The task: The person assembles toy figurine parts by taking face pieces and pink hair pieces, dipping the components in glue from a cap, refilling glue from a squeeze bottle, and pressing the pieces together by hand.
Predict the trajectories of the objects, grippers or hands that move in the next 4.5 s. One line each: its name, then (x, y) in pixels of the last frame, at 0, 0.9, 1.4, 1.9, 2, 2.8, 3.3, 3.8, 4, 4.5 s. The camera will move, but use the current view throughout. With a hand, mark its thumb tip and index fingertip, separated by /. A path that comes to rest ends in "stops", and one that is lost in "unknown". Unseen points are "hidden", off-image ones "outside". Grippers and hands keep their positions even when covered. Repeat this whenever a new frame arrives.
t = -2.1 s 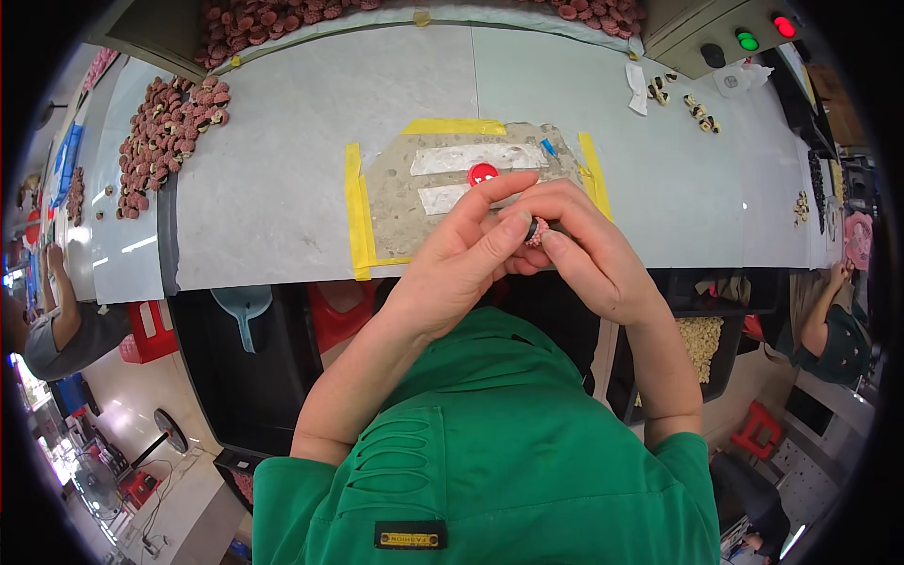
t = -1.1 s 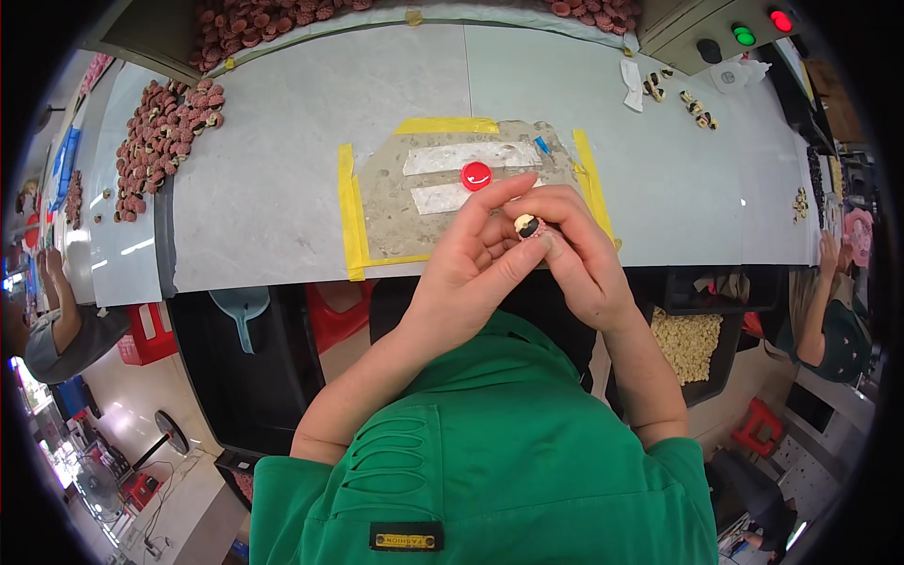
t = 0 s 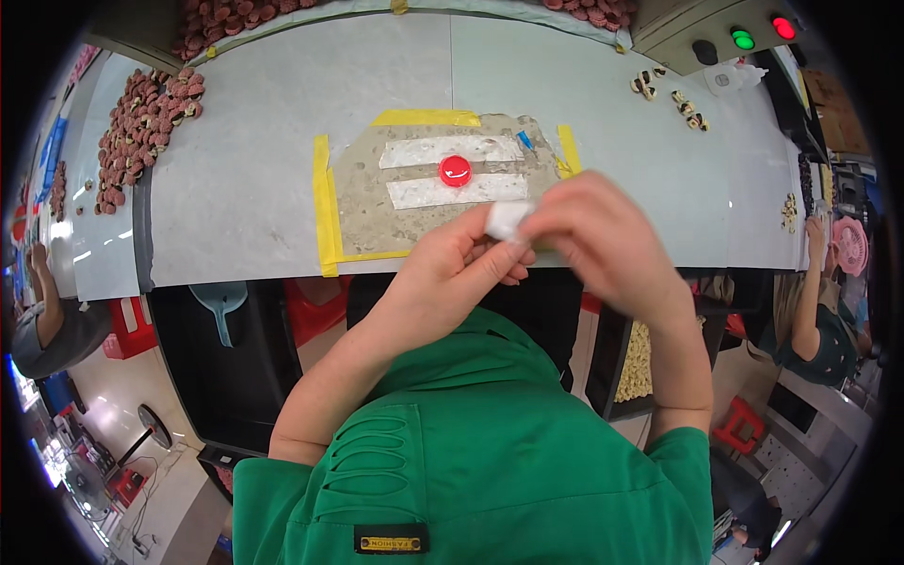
figurine head with pink hair: (508, 216) (464, 195) hidden hidden hidden hidden hidden hidden hidden hidden
white folded tissue: (508, 220) (587, 93) stops
pink hair piece: hidden hidden hidden hidden hidden (414, 163) (421, 165) (416, 162) (416, 160) (434, 173)
cream and black face piece: hidden hidden (649, 94) (654, 123) (645, 138) (616, 156) (498, 176) (459, 171) (457, 171) (482, 169)
left hand: (521, 245)/(533, 219) (436, 193)/(475, 170) (173, 123)/(168, 105) (349, 5)/outside (344, 3)/outside (376, 161)/(413, 129) (393, 173)/(417, 133) (391, 172)/(412, 133) (390, 172)/(412, 133) (416, 183)/(432, 148)
right hand: (570, 213)/(557, 203) (627, 135)/(622, 123) (664, 106)/(666, 85) (655, 133)/(658, 119) (645, 150)/(651, 134) (629, 165)/(625, 147) (517, 187)/(515, 162) (479, 180)/(473, 160) (477, 181)/(469, 162) (494, 179)/(484, 153)

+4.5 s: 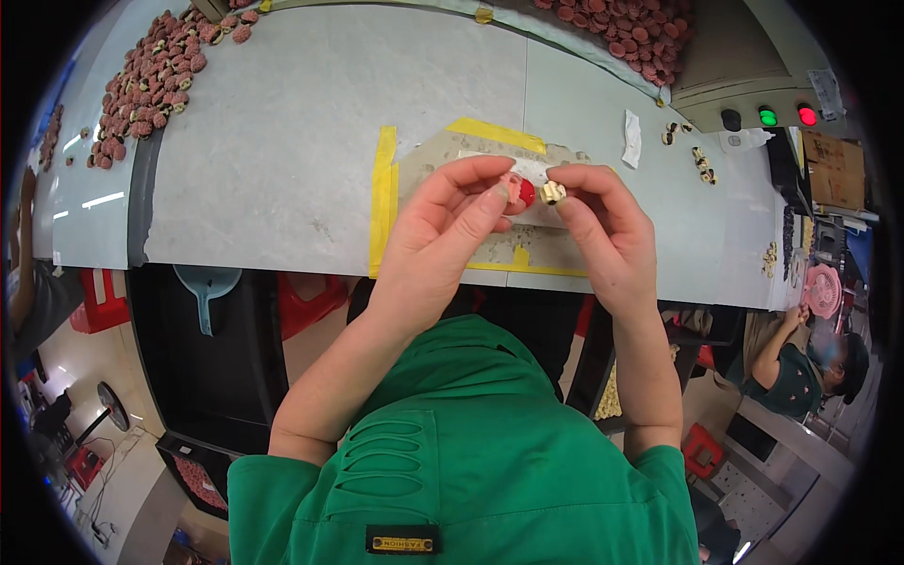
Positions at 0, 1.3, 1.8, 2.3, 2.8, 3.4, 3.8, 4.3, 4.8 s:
pink hair piece: (511, 188) (568, 249) (579, 248) hidden hidden hidden hidden hidden hidden
cream and black face piece: (552, 192) (560, 241) (574, 240) hidden hidden hidden hidden hidden hidden
pink hair piece: hidden hidden hidden hidden hidden (464, 26) (483, 176) (487, 192) (497, 190)
cream and black face piece: hidden hidden hidden (681, 125) (651, 189) (649, 193) (590, 183) (516, 192) (528, 186)
left hand: (495, 195)/(509, 162) (565, 223)/(565, 189) (574, 226)/(576, 192) (259, 73)/(265, 48) (566, 19)/outside (473, 37)/(473, 19) (464, 169)/(489, 141) (464, 192)/(486, 162) (473, 192)/(493, 165)
right hand: (563, 204)/(557, 178) (568, 270)/(564, 228) (588, 255)/(570, 229) (691, 155)/(690, 138) (660, 205)/(665, 193) (657, 207)/(660, 194) (607, 200)/(608, 180) (532, 203)/(531, 185) (545, 203)/(543, 185)

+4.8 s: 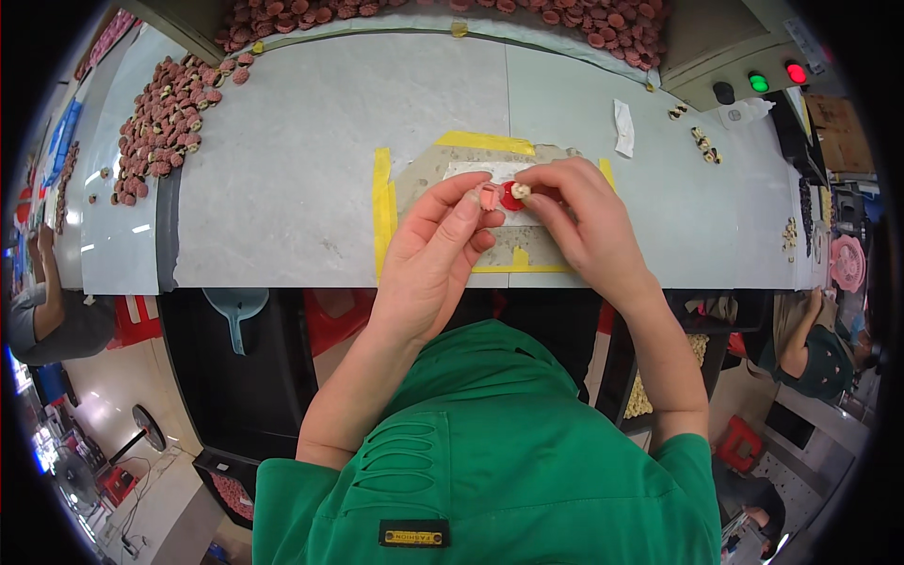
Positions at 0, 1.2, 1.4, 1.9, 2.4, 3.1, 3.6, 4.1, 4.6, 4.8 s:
pink hair piece: (489, 196) (524, 234) (526, 236) (559, 247) (432, 204) hidden hidden hidden hidden hidden
cream and black face piece: (520, 189) (533, 236) (533, 243) (551, 241) (439, 205) hidden hidden hidden hidden hidden
pink hair piece: hidden hidden hidden hidden hidden hidden (433, 85) (475, 200) stops
left hand: (464, 201)/(483, 174) (513, 227)/(493, 161) (518, 231)/(502, 169) (547, 216)/(556, 195) (433, 208)/(437, 172) (462, 23)/(458, 1) (446, 91)/(442, 64) (480, 215)/(481, 178) (452, 198)/(476, 172) (452, 200)/(478, 174)
right hand: (538, 204)/(534, 187) (526, 256)/(517, 218) (531, 258)/(525, 223) (568, 258)/(546, 225) (627, 218)/(616, 192) (664, 183)/(662, 172) (666, 187)/(665, 162) (659, 192)/(654, 171) stops

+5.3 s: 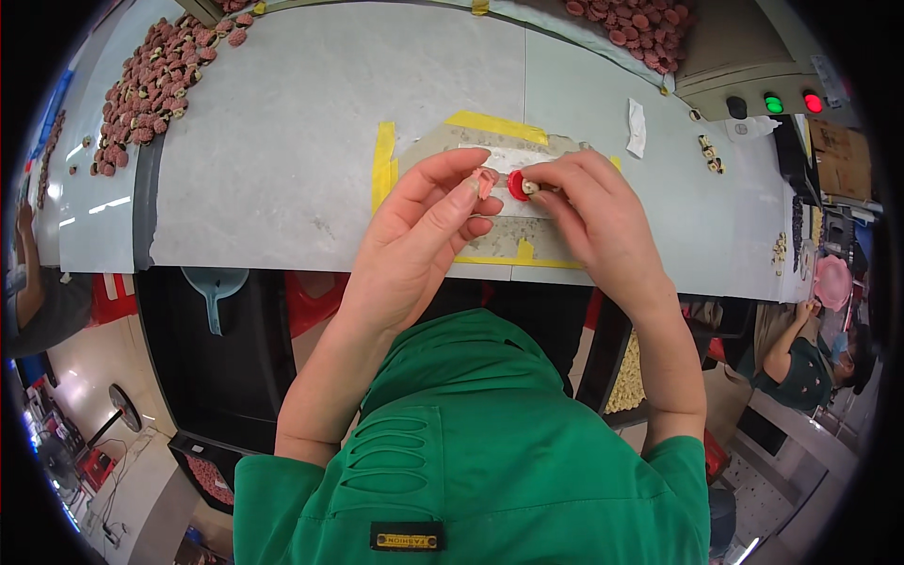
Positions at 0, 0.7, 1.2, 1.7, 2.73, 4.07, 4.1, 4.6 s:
pink hair piece: (484, 184) (487, 185) (511, 193) (518, 203) (565, 241) hidden hidden hidden
cream and black face piece: (530, 185) (523, 185) (535, 196) (528, 207) (557, 235) hidden hidden hidden
cream and black face piece: (695, 114) (695, 114) (695, 114) (695, 114) (695, 114) (657, 158) stops
left hand: (463, 187)/(483, 152) (471, 188)/(487, 154) (497, 195)/(512, 172) (503, 206)/(504, 156) (559, 215)/(564, 177) outside outside (479, 130)/(487, 101)
right hand: (551, 196)/(547, 177) (552, 201)/(541, 179) (550, 207)/(539, 179) (536, 224)/(534, 187) (580, 246)/(559, 223) (668, 170)/(670, 158) stops

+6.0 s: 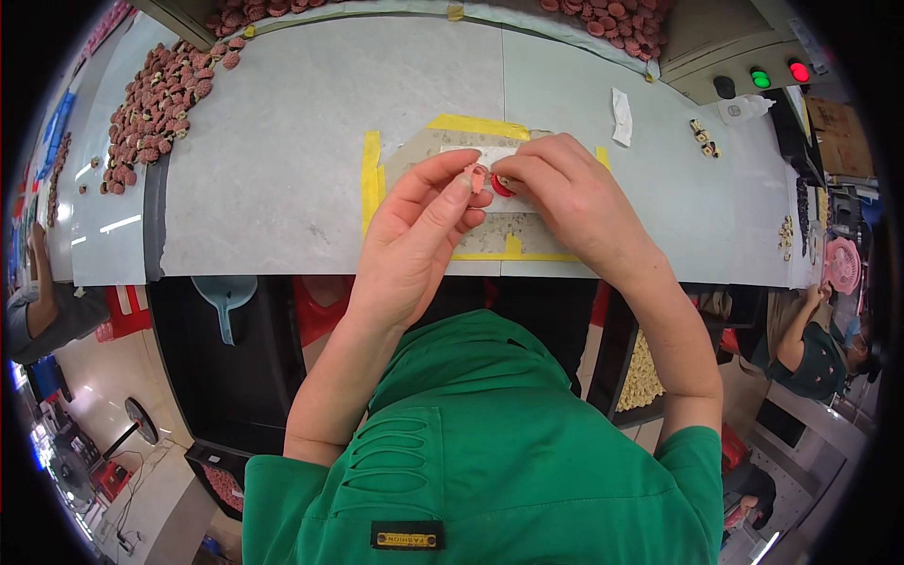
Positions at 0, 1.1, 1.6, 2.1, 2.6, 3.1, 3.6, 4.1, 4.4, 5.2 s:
pink hair piece: (477, 178) (505, 195) (527, 214) (546, 231) (544, 237) (534, 245) hidden hidden hidden hidden
cream and black face piece: (504, 181) (515, 195) (543, 212) (566, 227) (568, 228) (554, 236) (567, 231) hidden hidden hidden
cream and black face piece: hidden hidden hidden hidden hidden hidden hidden hidden (673, 142) (643, 170)
left hand: (456, 185)/(471, 150) (491, 200)/(487, 152) (536, 208)/(522, 155) (536, 208)/(537, 165) (534, 205)/(532, 164) (515, 187)/(542, 176) (540, 224)/(553, 182) (216, 95)/(211, 71) (394, 24)/outside (453, 28)/(454, 6)
right hand: (530, 191)/(513, 168) (518, 216)/(517, 179) (528, 253)/(520, 213) (560, 234)/(531, 212) (561, 242)/(530, 212) (552, 245)/(526, 213) (558, 248)/(535, 215) (707, 139)/(711, 123) (673, 149)/(679, 139) (650, 178)/(649, 164)

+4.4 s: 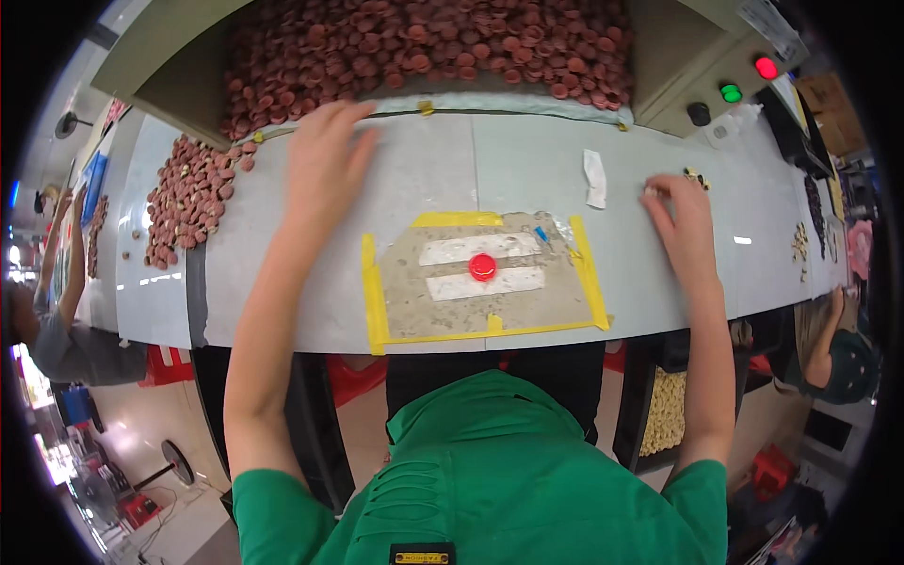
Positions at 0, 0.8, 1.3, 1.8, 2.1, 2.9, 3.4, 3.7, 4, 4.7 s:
pink hair piece: hidden hidden (434, 267) (438, 272) (435, 275) (452, 280) (474, 297) (472, 307) (492, 308) (493, 317)
cream and black face piece: (651, 191) (616, 231) (480, 277) (478, 270) (483, 273) (463, 278) (483, 297) (478, 305) (484, 309) (488, 311)
left hand: (372, 133)/(369, 106) (414, 138)/(414, 113) (422, 277)/(434, 242) (418, 281)/(433, 245) (407, 278)/(430, 249) (441, 286)/(453, 262) (457, 297)/(444, 239) (490, 298)/(487, 249) (469, 293)/(492, 259) (474, 296)/(495, 262)
right hand: (652, 198)/(656, 186) (624, 238)/(622, 224) (497, 279)/(491, 268) (505, 279)/(492, 262) (502, 280)/(492, 266) (475, 290)/(466, 269) (473, 315)/(471, 283) (484, 322)/(475, 291) (489, 330)/(482, 292) (507, 316)/(483, 298)

